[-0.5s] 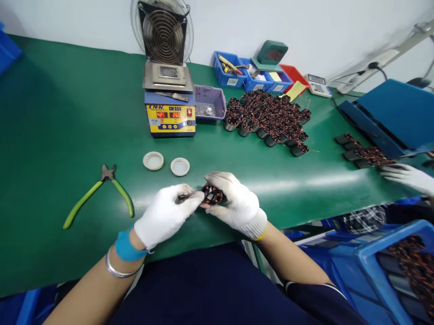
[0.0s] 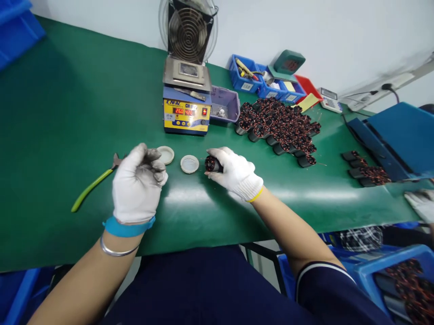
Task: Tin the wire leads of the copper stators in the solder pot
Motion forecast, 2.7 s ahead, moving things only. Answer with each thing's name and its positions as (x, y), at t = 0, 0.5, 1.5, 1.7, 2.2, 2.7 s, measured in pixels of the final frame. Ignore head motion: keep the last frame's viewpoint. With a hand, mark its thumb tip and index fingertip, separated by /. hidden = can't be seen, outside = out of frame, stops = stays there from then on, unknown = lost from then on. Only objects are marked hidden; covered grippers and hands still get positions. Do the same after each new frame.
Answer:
copper-wound stator: (214, 164) (208, 157) (216, 162) (216, 159) (215, 162) (222, 162)
right hand: (209, 174)/(206, 151) (204, 166)/(202, 145) (214, 151)/(207, 155) (213, 147)/(207, 152) (217, 151)/(209, 155) (231, 153)/(214, 155)

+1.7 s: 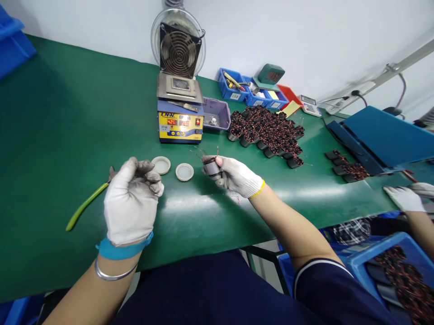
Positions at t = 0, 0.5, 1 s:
left hand: (135, 156)/(136, 165) (137, 157)/(138, 167) (139, 163)/(146, 167)
right hand: (209, 156)/(204, 161) (212, 159)/(206, 163) (225, 160)/(210, 163)

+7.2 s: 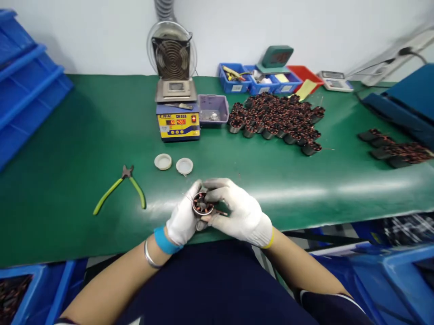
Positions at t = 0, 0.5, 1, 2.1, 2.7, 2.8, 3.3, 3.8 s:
copper-wound stator: (203, 204) (178, 217) (173, 214) (208, 199) (208, 176) (207, 172) (198, 163) (191, 160)
left hand: (199, 177)/(205, 199) (182, 194)/(191, 208) (170, 188)/(190, 201) unknown
right hand: (204, 217)/(207, 202) (187, 204)/(186, 206) (176, 214)/(178, 216) (205, 207)/(203, 185) (204, 182)/(202, 162) (204, 179)/(201, 159) (199, 169)/(190, 152) (184, 157)/(189, 154)

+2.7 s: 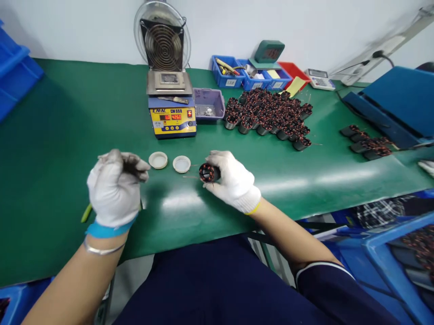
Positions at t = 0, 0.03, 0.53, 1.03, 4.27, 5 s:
copper-wound stator: (210, 173) (208, 169) (197, 159) (190, 157) hidden hidden
copper-wound stator: hidden hidden hidden hidden (248, 123) (199, 202)
left hand: (119, 153)/(129, 166) (119, 150)/(128, 163) (121, 148)/(129, 158) (119, 149)/(128, 157) unknown
right hand: (206, 180)/(203, 159) (205, 176)/(202, 156) (198, 166)/(188, 148) (183, 154)/(186, 150) (243, 133)/(250, 112) (197, 212)/(199, 201)

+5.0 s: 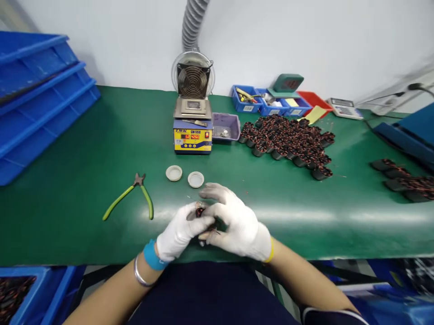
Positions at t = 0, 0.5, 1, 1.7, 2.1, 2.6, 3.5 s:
copper-wound stator: (205, 219) (174, 237) (181, 234) (191, 222) (189, 218) (201, 225) (218, 197)
left hand: (214, 216)/(214, 206) (163, 196)/(193, 206) unknown
right hand: (203, 229)/(206, 218) (185, 227)/(190, 231) (186, 231)/(188, 231) (201, 219)/(204, 227) (226, 205)/(226, 219) (206, 228)/(198, 207) (218, 207)/(217, 182)

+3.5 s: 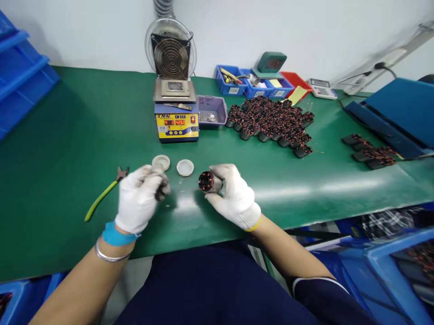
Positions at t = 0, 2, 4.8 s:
copper-wound stator: (210, 182) (183, 54) hidden
left hand: (166, 171)/(163, 181) (136, 154)/(146, 157) unknown
right hand: (211, 192)/(208, 167) (182, 65)/(182, 60) (231, 159)/(227, 138)

